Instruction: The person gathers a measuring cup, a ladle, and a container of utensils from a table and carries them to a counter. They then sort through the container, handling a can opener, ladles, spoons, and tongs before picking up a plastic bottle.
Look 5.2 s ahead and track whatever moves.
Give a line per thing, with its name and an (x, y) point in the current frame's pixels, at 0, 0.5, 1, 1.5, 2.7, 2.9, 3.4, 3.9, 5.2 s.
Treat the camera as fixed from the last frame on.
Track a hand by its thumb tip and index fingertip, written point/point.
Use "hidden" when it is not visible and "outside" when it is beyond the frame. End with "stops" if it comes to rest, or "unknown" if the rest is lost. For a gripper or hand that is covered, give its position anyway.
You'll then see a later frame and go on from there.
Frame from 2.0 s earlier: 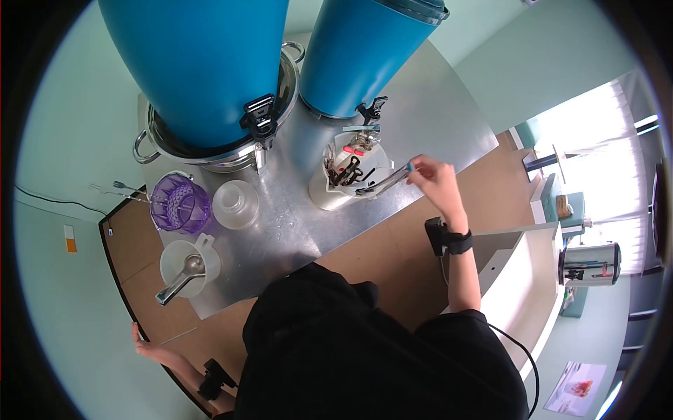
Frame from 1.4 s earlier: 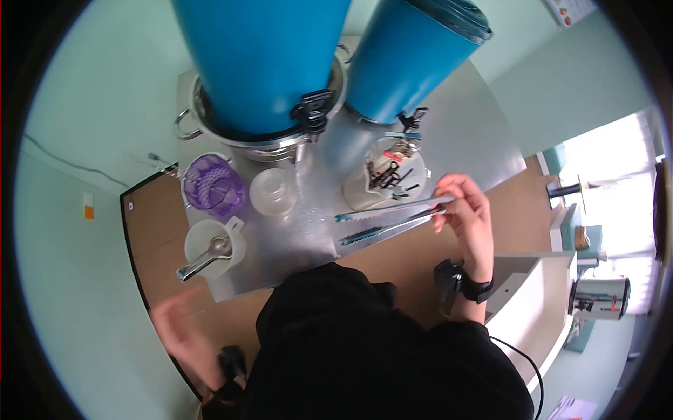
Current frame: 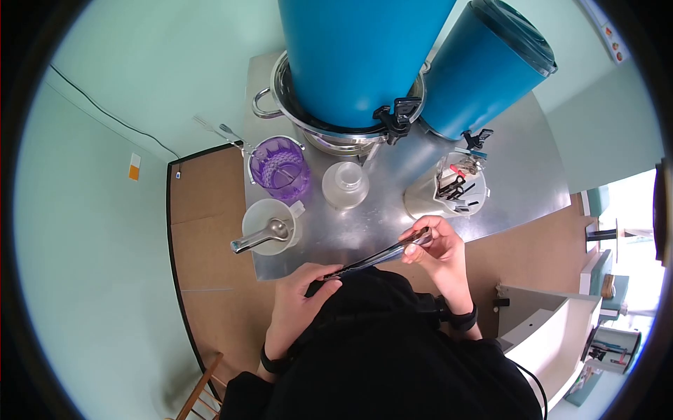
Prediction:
metal tongs: (376, 257) (342, 193) (284, 176) (292, 176) (455, 111) (430, 104) (420, 118) (407, 122) (419, 75)
left hand: (339, 285)/(338, 267) (302, 284)/(292, 258) (282, 296)/(274, 274) (271, 286)/(267, 272) (282, 268)/(280, 257) (281, 271)/(281, 260) (283, 272)/(284, 262) (285, 268)/(287, 258) (290, 279)/(282, 262)
right hand: (408, 246)/(412, 226) (346, 207)/(342, 185) (299, 181)/(283, 172) (295, 165)/(284, 153) (480, 104)/(474, 91) (459, 104)/(452, 94) (459, 121)/(451, 105) (421, 126)/(423, 113) (433, 63)/(430, 61)

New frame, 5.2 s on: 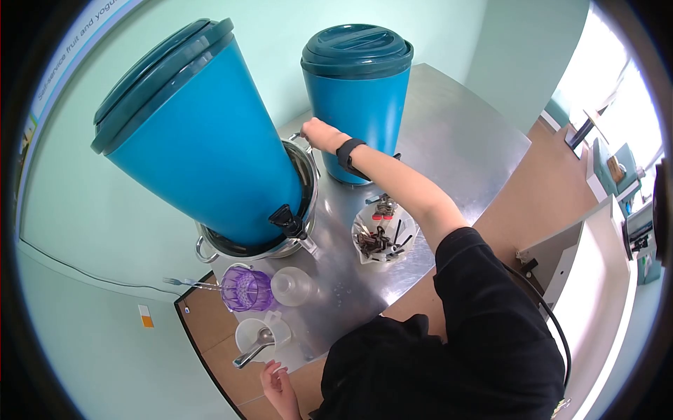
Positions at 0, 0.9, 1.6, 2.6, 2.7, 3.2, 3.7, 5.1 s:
metal tongs: (308, 150) (314, 164) stops
clear plastic tongs: hidden hidden (411, 216) (410, 223) (417, 220) (427, 218) (403, 233) (405, 213)
left hand: (285, 372)/(273, 362) (309, 360)/(311, 354) (373, 286)/(363, 277) (365, 291)/(362, 282) (360, 296)/(359, 285) (412, 260)/(380, 230) (397, 274)/(373, 254) (366, 307)/(361, 297)
right hand: (307, 137)/(304, 137) (444, 295)/(440, 292) (429, 220)/(425, 216) (415, 222)/(412, 212) (424, 209)/(423, 202) (456, 187)/(448, 190) (431, 196)/(425, 204) (417, 218)/(411, 193)

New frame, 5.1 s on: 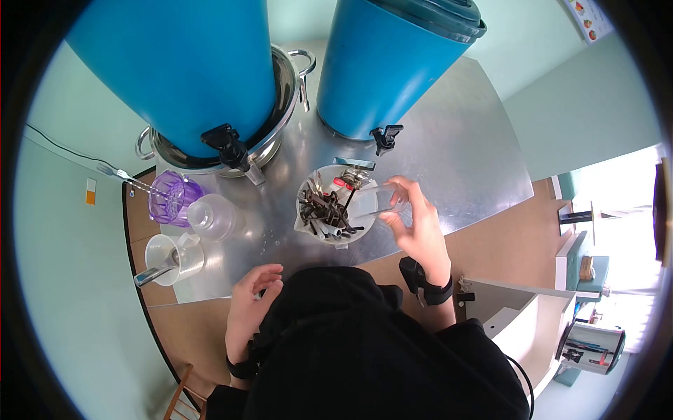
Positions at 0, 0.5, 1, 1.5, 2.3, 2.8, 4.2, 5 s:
slotted steel ladle: hidden hidden hidden (326, 200) (333, 199) (355, 193) (305, 268) (285, 261)
left hand: (279, 283)/(279, 268) (276, 285)/(275, 271) (276, 284)/(276, 271) (274, 287)/(274, 274) (267, 295)/(267, 281) (277, 289)/(276, 274) (242, 293)/(248, 275) (215, 291)/(221, 282)
right hand: (384, 213)/(392, 182) (368, 217)/(368, 188) (338, 235)/(336, 222) (332, 199)/(325, 187) (344, 196)/(347, 191) (378, 182)/(382, 179) (386, 268)/(386, 265) (338, 257)/(346, 278)

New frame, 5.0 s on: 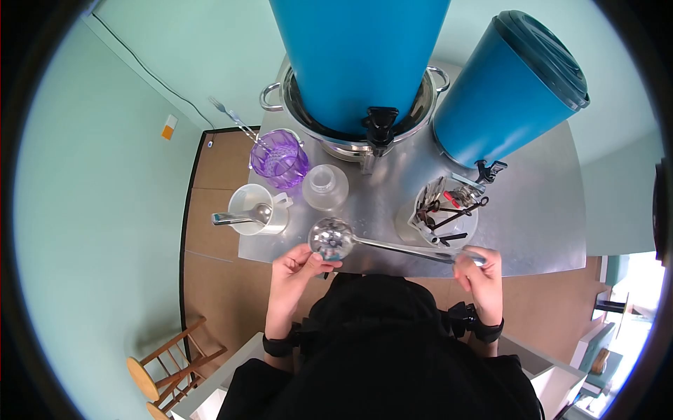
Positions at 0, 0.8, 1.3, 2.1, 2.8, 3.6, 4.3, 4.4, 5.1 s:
slotted steel ladle: (394, 247) (364, 178) (264, 141) (257, 132) stops
slotted steel ladle: hidden hidden hidden hidden (431, 212) (436, 191) (463, 212) (471, 215) (491, 226)
left hand: (321, 252)/(327, 246) (244, 233)/(235, 224) (249, 240)/(241, 229) (247, 252)/(243, 247) (297, 237)/(307, 245) (313, 254)/(320, 252) (331, 240)/(338, 241) (341, 240)/(346, 232) (420, 231)/(428, 219)
right hand: (458, 253)/(456, 274) (425, 203)/(422, 224) (247, 126)/(263, 125) (417, 158)/(413, 153) (443, 221)/(436, 207) (446, 189)/(449, 182) (490, 219)/(498, 218) (500, 226)/(507, 227) (537, 253)/(539, 262)

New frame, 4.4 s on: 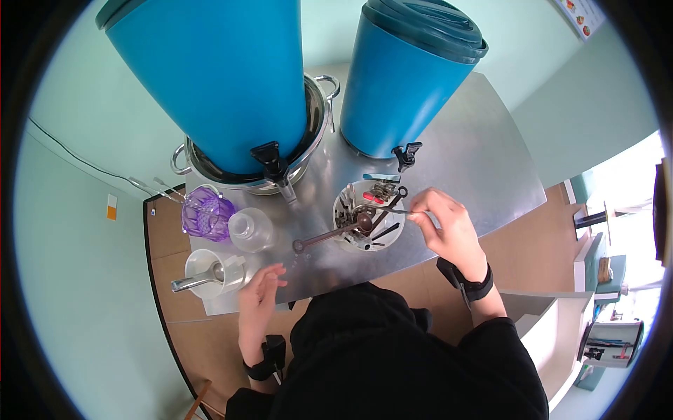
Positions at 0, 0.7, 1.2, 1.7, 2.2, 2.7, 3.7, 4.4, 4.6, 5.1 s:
slotted steel ladle: (387, 210) (415, 212) (330, 263) (140, 234) (176, 207) (182, 208) stops
pair of steel ladles: hidden hidden hidden hidden hidden hidden (352, 214) (376, 213) (399, 212) (452, 217)
left hand: (273, 276)/(278, 266) (341, 243)/(345, 230) (354, 310)/(364, 288) (128, 230)/(136, 223) (161, 201)/(161, 200) (201, 242)/(199, 229) (298, 285)/(302, 277) (328, 272)/(332, 258) (333, 266)/(338, 250) (317, 274)/(324, 265)
right hand: (414, 213)/(421, 212) (469, 222)/(475, 229) (379, 340)/(395, 346) (370, 320)/(374, 315) (412, 284)/(417, 282) (400, 253)/(402, 251) (354, 215)/(348, 214) (391, 214)/(394, 208) (423, 213)/(427, 207) (505, 208)/(508, 215)

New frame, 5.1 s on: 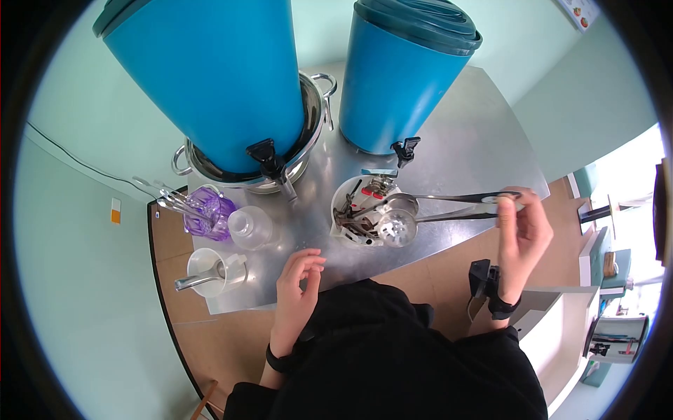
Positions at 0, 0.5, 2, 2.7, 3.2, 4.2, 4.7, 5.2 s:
pair of steel ladles: (447, 208) (446, 212) (386, 250) (376, 246) (318, 288) (173, 206) (181, 201) (181, 201)
left hand: (316, 269)/(322, 260) (351, 254)/(352, 239) (374, 240)/(380, 241) (375, 251)/(384, 253) (298, 300)/(294, 303) (148, 208)/(145, 201) (189, 259)/(190, 253) (298, 286)/(301, 277)
right hand: (501, 197)/(505, 205) (491, 201)/(497, 200) (428, 211)/(420, 199) (388, 210)/(387, 175) (355, 285)/(359, 269) (433, 238)/(432, 237) (413, 238)/(413, 233) (402, 230)/(400, 222)

